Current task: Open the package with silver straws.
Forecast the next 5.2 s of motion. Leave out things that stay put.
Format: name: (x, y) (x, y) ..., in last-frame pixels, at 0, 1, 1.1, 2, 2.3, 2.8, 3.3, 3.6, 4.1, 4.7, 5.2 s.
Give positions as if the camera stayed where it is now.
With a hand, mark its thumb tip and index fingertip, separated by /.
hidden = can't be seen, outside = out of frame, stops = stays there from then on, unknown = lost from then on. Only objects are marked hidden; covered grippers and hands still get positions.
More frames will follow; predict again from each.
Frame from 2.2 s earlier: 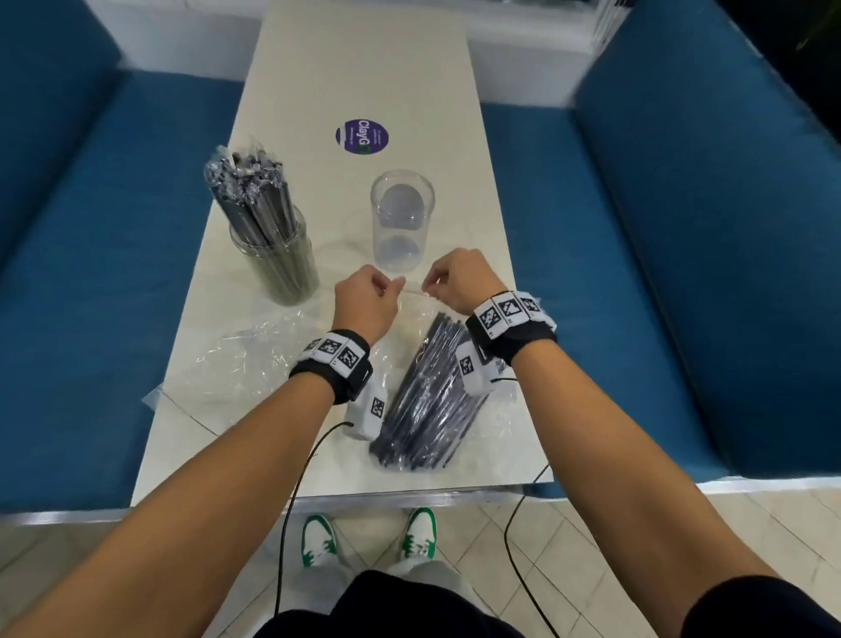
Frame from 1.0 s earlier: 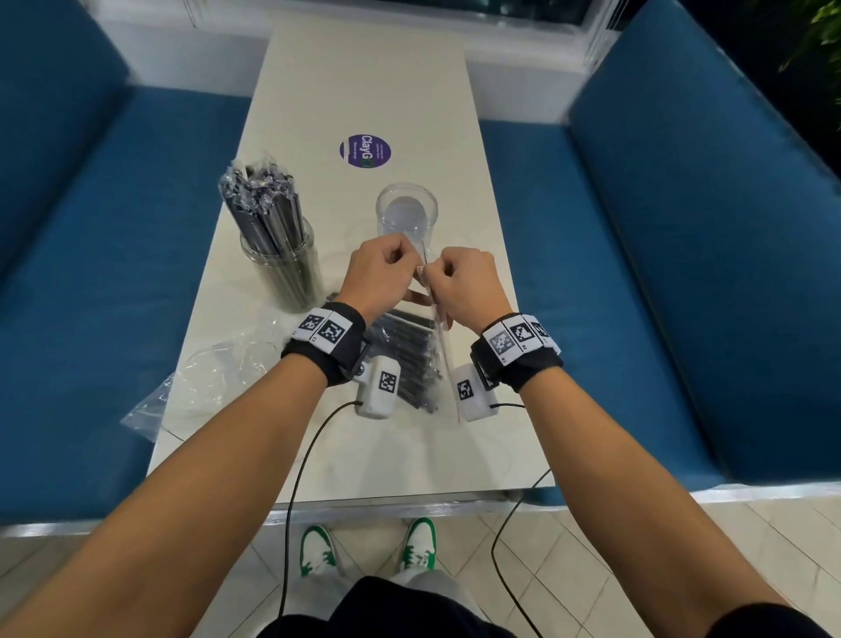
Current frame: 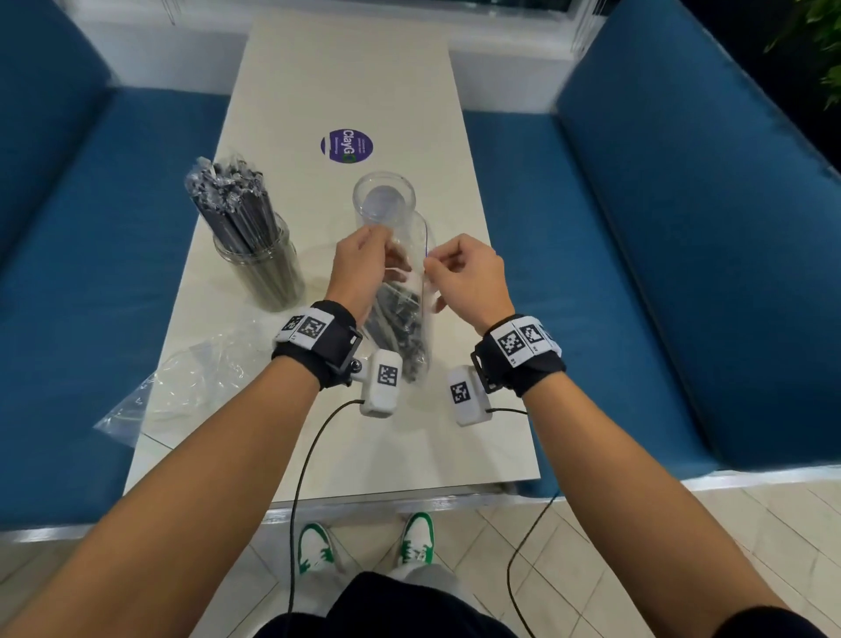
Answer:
bundle of wrapped silver straws: (401, 322) (404, 318) (409, 314) (400, 304) (391, 303) (388, 302) (395, 294) (406, 274) (393, 286) (367, 261) (399, 314)
clear plastic zip bag: (402, 297) (407, 288) (412, 291) (407, 272) (407, 267) (400, 276) (404, 281) (416, 279) (406, 289) (397, 274) (426, 305)
left hand: (389, 236)/(393, 252) (406, 282)/(395, 302) (384, 290)/(395, 290) (428, 314)/(420, 285) (426, 308)/(416, 273) (413, 288)/(404, 277) (420, 278)/(410, 254) (385, 246)/(407, 265) (423, 272)/(418, 259) (397, 246)/(383, 241) (393, 337)/(368, 237)
right hand: (430, 264)/(432, 264) (429, 278)/(425, 301) (446, 288)/(441, 303) (449, 241)/(424, 267) (411, 274)/(410, 268) (394, 280)/(392, 267) (376, 328)/(400, 282) (395, 310)/(419, 266) (394, 326)/(400, 276) (411, 293)/(418, 271) (443, 304)/(443, 280)

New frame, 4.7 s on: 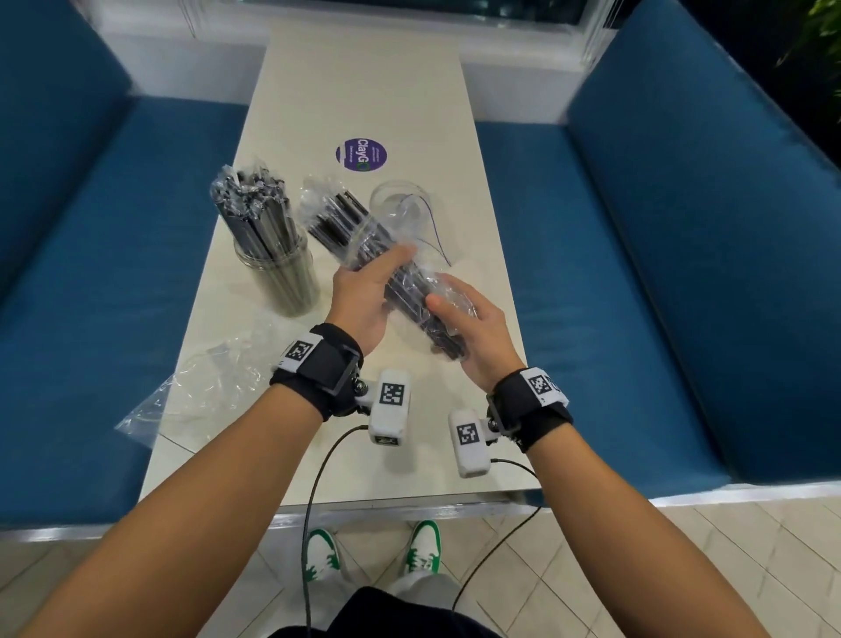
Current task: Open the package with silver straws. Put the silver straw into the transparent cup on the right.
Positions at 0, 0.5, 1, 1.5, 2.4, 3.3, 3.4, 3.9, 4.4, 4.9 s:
bundle of wrapped silver straws: (385, 267) (415, 319) (418, 267) (446, 219) (424, 189) (391, 244) (389, 244) (383, 247) (383, 240) (393, 238)
clear plastic zip bag: (414, 280) (443, 312) (449, 233) (477, 165) (433, 155) (375, 224) (375, 224) (373, 224) (389, 211) (393, 218)
transparent plastic cup: (399, 217) (399, 217) (399, 217) (399, 217) (396, 214) (383, 274) (384, 278) stops
left hand: (415, 253)/(401, 248) (411, 342)/(387, 244) (432, 292)/(418, 285) (456, 245)/(420, 198) (418, 240)/(387, 199) (414, 275)/(388, 227) (412, 278)/(388, 239) (413, 284)/(383, 238) (415, 283)/(379, 234) (402, 286)/(375, 225)
right hand: (428, 299)/(434, 278) (460, 310)/(460, 288) (459, 232)/(462, 207) (439, 194)/(459, 167) (413, 169)/(432, 157) (379, 224)/(376, 202) (376, 211)/(375, 203) (390, 196)/(387, 199) (396, 206)/(388, 180) (425, 178)/(390, 160)

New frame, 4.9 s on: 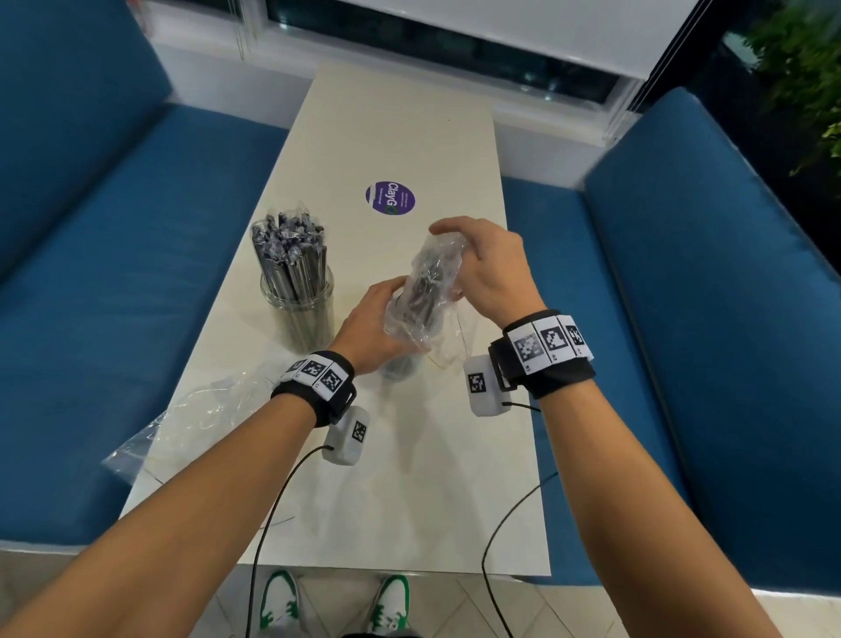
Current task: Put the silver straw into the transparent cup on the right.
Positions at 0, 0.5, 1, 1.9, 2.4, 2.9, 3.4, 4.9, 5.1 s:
clear plastic zip bag: (430, 283) (430, 284) (437, 270) (433, 262) (471, 264) (535, 272) (445, 444) (406, 451) (406, 451)
left hand: (423, 344)/(403, 279) (432, 347)/(403, 283) (431, 350)/(407, 279) (430, 344)/(405, 294) (431, 346)/(392, 280) (373, 335)/(379, 281) (426, 448)/(432, 412) (419, 356)/(371, 290) (426, 349)/(387, 288)
right hand: (468, 251)/(435, 228) (433, 281)/(448, 253) (453, 257)/(452, 222) (460, 253)/(452, 226) (498, 236)/(500, 208) (569, 251)/(563, 237) (454, 431)/(466, 407) (392, 285)/(411, 246) (369, 307)/(387, 280)

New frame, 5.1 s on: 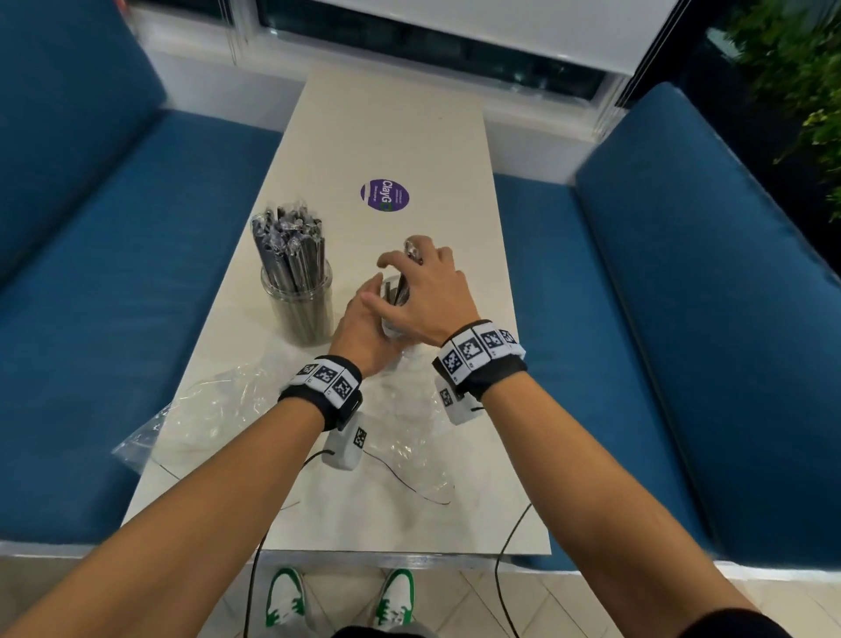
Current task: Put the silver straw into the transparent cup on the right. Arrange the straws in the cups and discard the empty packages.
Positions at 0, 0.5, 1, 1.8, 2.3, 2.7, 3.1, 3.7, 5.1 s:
bundle of wrapped silver straws: (401, 287) (401, 294) (400, 294) (398, 300) (404, 301) (403, 309) (409, 306) stops
right hand: (367, 294)/(384, 269) (398, 267)/(391, 222) (396, 252)/(404, 238) (400, 265)/(388, 257) (396, 274)/(414, 272) (384, 260)/(415, 258) (406, 256)/(424, 266) (408, 263)/(423, 271) (379, 289)/(400, 259)

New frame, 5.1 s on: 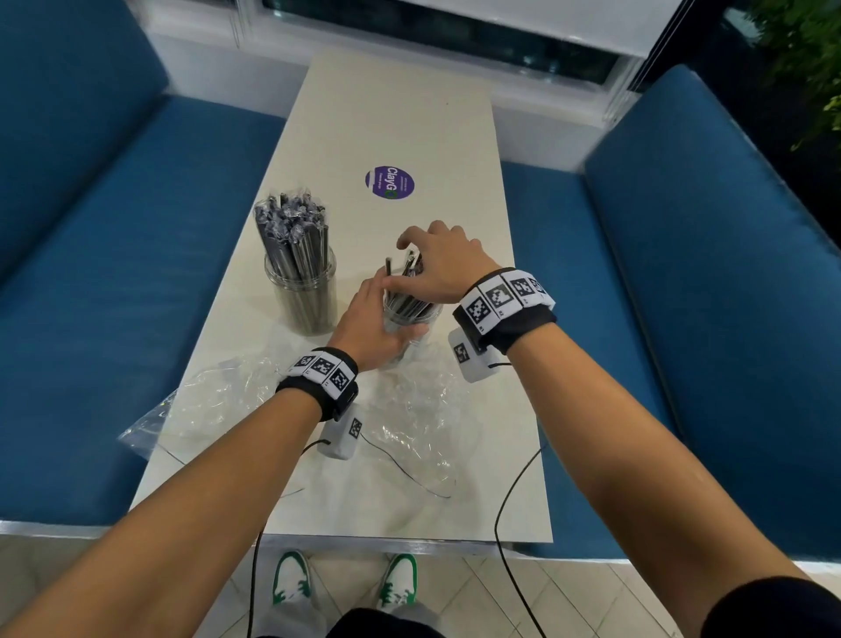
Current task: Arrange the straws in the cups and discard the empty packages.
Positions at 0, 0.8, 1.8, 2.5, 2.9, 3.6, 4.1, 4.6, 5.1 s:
right hand: (383, 278)/(405, 248) (413, 248)/(422, 255) (372, 285)/(384, 281) (431, 239)/(424, 245) (443, 218)/(429, 215) (411, 264)/(416, 260) (451, 219)/(438, 205) (442, 228)/(432, 214) (391, 256)/(382, 251)

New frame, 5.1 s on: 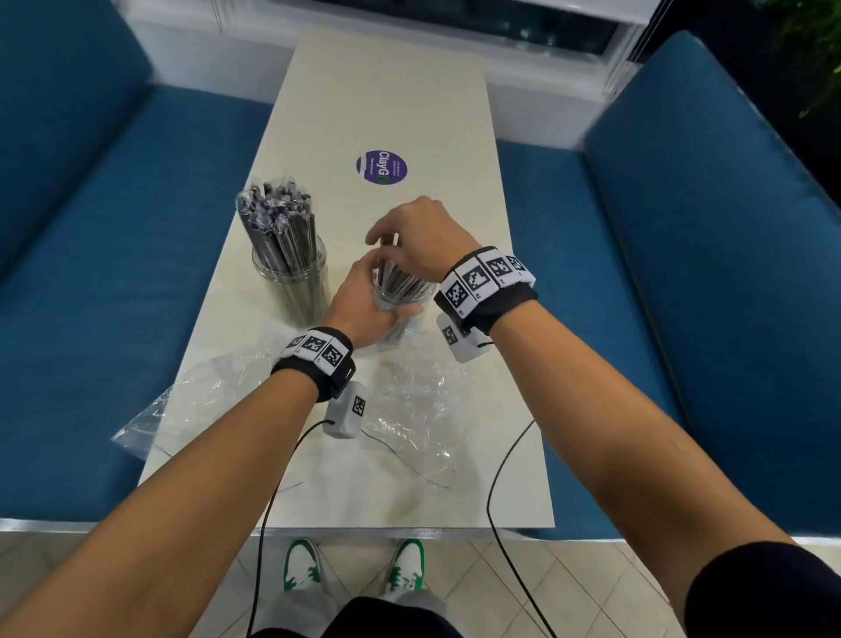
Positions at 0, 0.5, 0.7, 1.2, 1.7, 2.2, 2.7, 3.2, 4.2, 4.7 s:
bundle of wrapped silver straws: (401, 274) (404, 277) (404, 271) (404, 270) (403, 270) (412, 259) (412, 260) (413, 260) (416, 251) (427, 222)
transparent plastic cup: (399, 301) (400, 301) (400, 300) (399, 300) (400, 299) (405, 293) (410, 290) (410, 287) (406, 284) hidden
left hand: (420, 306)/(387, 259) (421, 305)/(377, 252) (421, 305)/(376, 254) (420, 304)/(379, 253) (421, 299)/(375, 247) (426, 292)/(379, 247) (428, 289)/(393, 251) (422, 288)/(384, 248) (407, 295)/(365, 252) (271, 265)/(242, 267)
right hand: (381, 244)/(371, 239) (398, 237)/(415, 262) (401, 211)/(399, 241) (391, 251)/(395, 243) (413, 234)/(407, 200) (419, 223)/(427, 190) (406, 240)/(404, 235) (412, 256)/(409, 262) (421, 215)/(413, 208) (270, 202)/(259, 157)

